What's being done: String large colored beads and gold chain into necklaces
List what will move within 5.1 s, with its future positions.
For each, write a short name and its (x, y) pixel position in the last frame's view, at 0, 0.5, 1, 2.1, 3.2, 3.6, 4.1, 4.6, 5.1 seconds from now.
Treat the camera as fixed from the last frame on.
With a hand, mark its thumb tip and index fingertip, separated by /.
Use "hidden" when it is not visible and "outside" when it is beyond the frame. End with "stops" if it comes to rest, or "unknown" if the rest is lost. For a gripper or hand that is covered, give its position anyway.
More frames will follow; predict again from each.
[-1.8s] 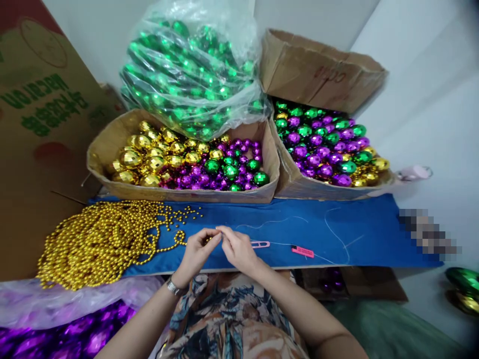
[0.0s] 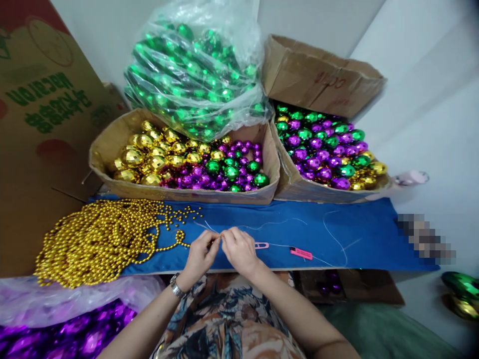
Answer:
pink thread snips: (261, 245) (261, 245) (261, 245) (261, 245) (261, 245) (261, 245) (255, 245) (275, 253) (275, 253)
short gold bead strand: (180, 237) (184, 236) (185, 235) (188, 235) (208, 248) (211, 249) (209, 244) (210, 235) (206, 252)
left hand: (220, 240)/(222, 242) (221, 234)/(220, 241) (221, 236)/(219, 242) (224, 238)/(222, 244) (208, 228)/(205, 229) (216, 229)/(213, 229) (208, 222)/(205, 223) (211, 216)/(209, 219) (219, 231)/(215, 236)
right hand: (225, 237)/(223, 240) (221, 233)/(220, 235) (237, 217)/(237, 221) (250, 216)/(249, 227) (295, 251)/(294, 254) (312, 270)/(309, 269) (259, 248)/(256, 248) (232, 251)/(231, 237) (271, 214)/(269, 219)

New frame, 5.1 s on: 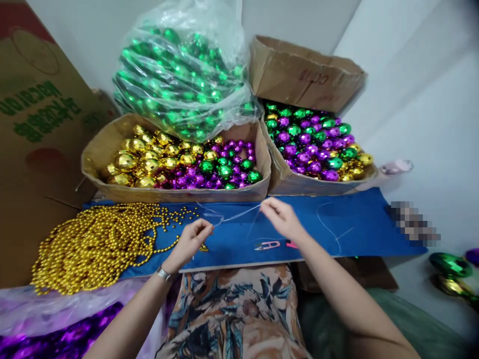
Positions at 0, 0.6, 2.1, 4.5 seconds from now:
short gold bead strand: (202, 248) (174, 243) (214, 236) (193, 242)
left hand: (213, 227)/(211, 233) (231, 226)/(228, 233) unknown
right hand: (262, 207)/(261, 213) (232, 231)/(224, 222) (250, 215)/(251, 216) (275, 119)/(270, 112)

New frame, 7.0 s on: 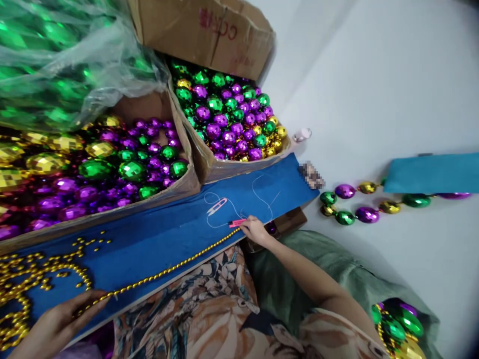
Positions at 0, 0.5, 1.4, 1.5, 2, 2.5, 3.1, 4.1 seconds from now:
short gold bead strand: (178, 265) (182, 260) (200, 254) (200, 254) (185, 261) (185, 258) (199, 205) (252, 198)
right hand: (241, 226)/(241, 229) (245, 227)/(245, 228) (243, 226)/(247, 229) (243, 226)/(247, 229) (244, 227)/(245, 229) (243, 218)/(245, 218) (154, 247)/(145, 237) (239, 209)/(236, 207)

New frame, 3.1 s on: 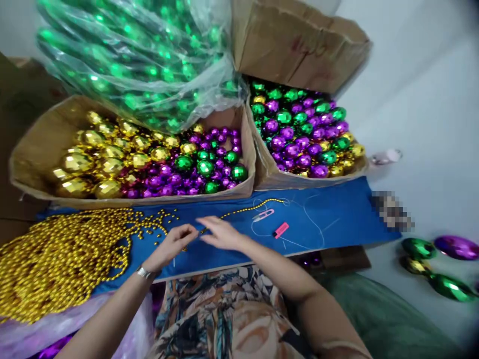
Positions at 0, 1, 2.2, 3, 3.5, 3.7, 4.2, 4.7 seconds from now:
pink thread snips: (263, 214) (263, 214) (258, 208) (217, 230) (225, 218) (234, 226) (303, 184) hidden
short gold bead strand: (249, 208) (305, 216) stops
left hand: (197, 233)/(194, 240) (173, 234)/(168, 239) (169, 238)/(164, 245) (171, 237)/(168, 245) (174, 238)/(172, 241) (187, 245)/(186, 249) (241, 220)/(242, 207) (320, 199)/(311, 202)
right hand: (208, 234)/(203, 223) (285, 223)/(282, 221) (268, 211)/(261, 207) (213, 234)/(217, 229) (225, 225)/(227, 219) (233, 233)/(234, 225) (286, 189)/(289, 193) unknown

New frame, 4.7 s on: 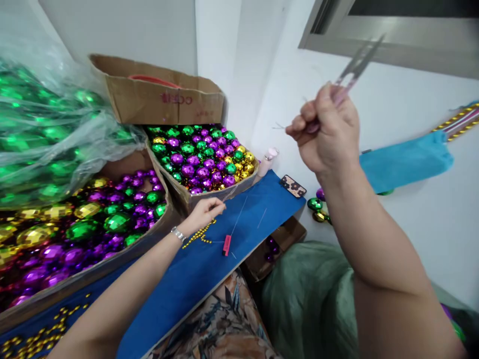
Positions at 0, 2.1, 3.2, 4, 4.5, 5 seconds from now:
pink thread snips: (349, 80) (361, 207) (359, 209) (288, 241) (299, 242) (294, 228)
long white thread: (254, 172) (271, 222) (291, 226) (280, 243) (287, 238) (271, 220)
left hand: (225, 207)/(224, 211) (232, 209)/(227, 215) (269, 232)/(265, 239) (279, 239)/(276, 244) (288, 238)/(281, 236) (263, 223)/(257, 224)
right hand: (313, 79)/(307, 104) (336, 206)/(350, 210) (342, 204)/(343, 211) (288, 247)/(287, 240) (290, 243)/(288, 241) (288, 230)/(289, 226)

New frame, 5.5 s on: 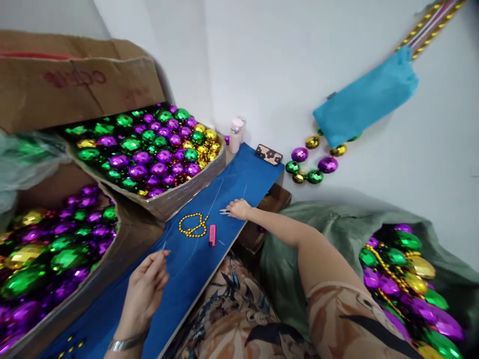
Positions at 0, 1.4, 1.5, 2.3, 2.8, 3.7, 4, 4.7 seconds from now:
pink thread snips: (226, 211) (217, 219) (217, 219) (217, 219) (217, 219) (217, 219) (217, 219) hidden
long white thread: (165, 244) (127, 274) (125, 275) (114, 279) (117, 281) (116, 282) (118, 280) (115, 265)
long metal needle: (245, 191) (176, 226) (162, 234) (138, 267) (133, 273) (135, 275) (137, 278) (132, 230)
left hand: (164, 254)/(166, 255) (123, 284)/(131, 281) (121, 284)/(129, 281) (110, 287)/(118, 282) (112, 288)/(120, 283) (111, 289)/(120, 284) (112, 287)/(123, 280) (110, 277)/(119, 275)
right hand: (228, 214)/(228, 209) (179, 234)/(175, 234) (169, 243)/(166, 243) (147, 273)/(133, 272) (148, 275)/(129, 276) (147, 277)/(131, 278) (146, 281)/(132, 282) (125, 222)/(128, 229)

